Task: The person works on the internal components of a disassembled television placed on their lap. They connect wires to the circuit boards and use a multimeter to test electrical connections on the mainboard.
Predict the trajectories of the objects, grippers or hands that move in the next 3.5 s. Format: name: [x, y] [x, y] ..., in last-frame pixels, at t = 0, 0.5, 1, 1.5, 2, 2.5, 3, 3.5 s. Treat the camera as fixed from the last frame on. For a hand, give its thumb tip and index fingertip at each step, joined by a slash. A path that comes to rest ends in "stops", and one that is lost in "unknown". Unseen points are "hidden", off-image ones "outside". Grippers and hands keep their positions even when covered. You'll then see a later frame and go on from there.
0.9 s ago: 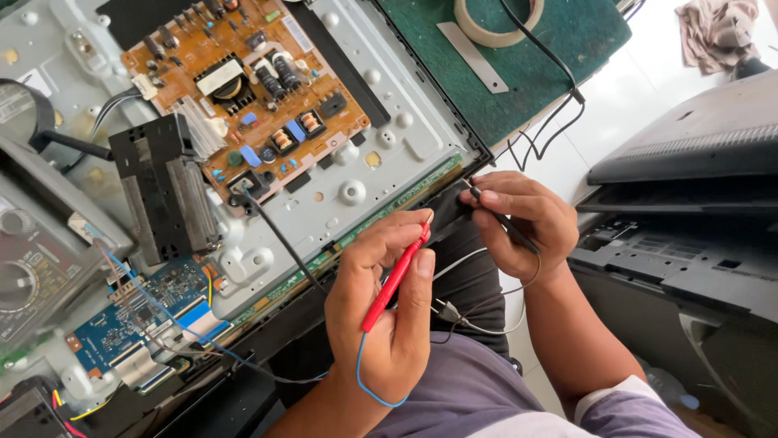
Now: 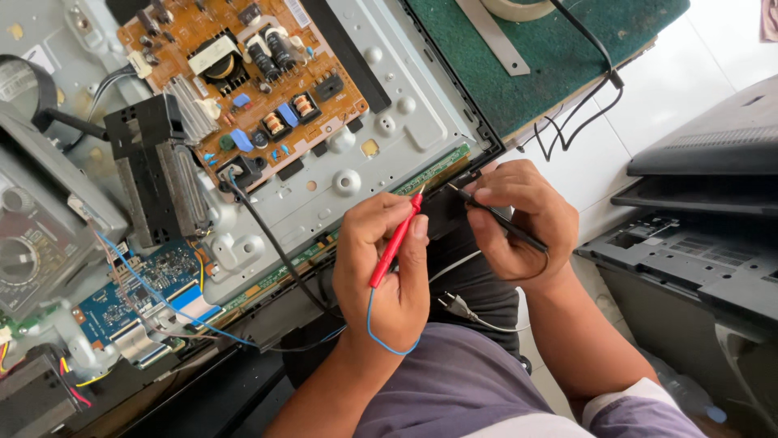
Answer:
red multimeter probe: [395, 241] [381, 228] [388, 222] [391, 216] [395, 214] [393, 216] [394, 210] [397, 209]
black multimeter probe: [504, 224] [501, 214] [496, 204] [491, 205] [491, 204] [489, 203] [500, 187] [498, 190]
left hand: [416, 230]/[408, 216] [399, 227]/[398, 203] [407, 222]/[405, 196] [410, 217]/[405, 189] [411, 215]/[412, 188] [410, 217]/[408, 190] [407, 216]/[403, 189] [411, 213]/[410, 187]
right hand: [477, 216]/[482, 204] [477, 208]/[477, 198] [467, 194]/[468, 192] [461, 193]/[462, 195] [462, 194]/[462, 194] [462, 195]/[460, 196] [476, 173]/[480, 174] [479, 182]/[477, 181]

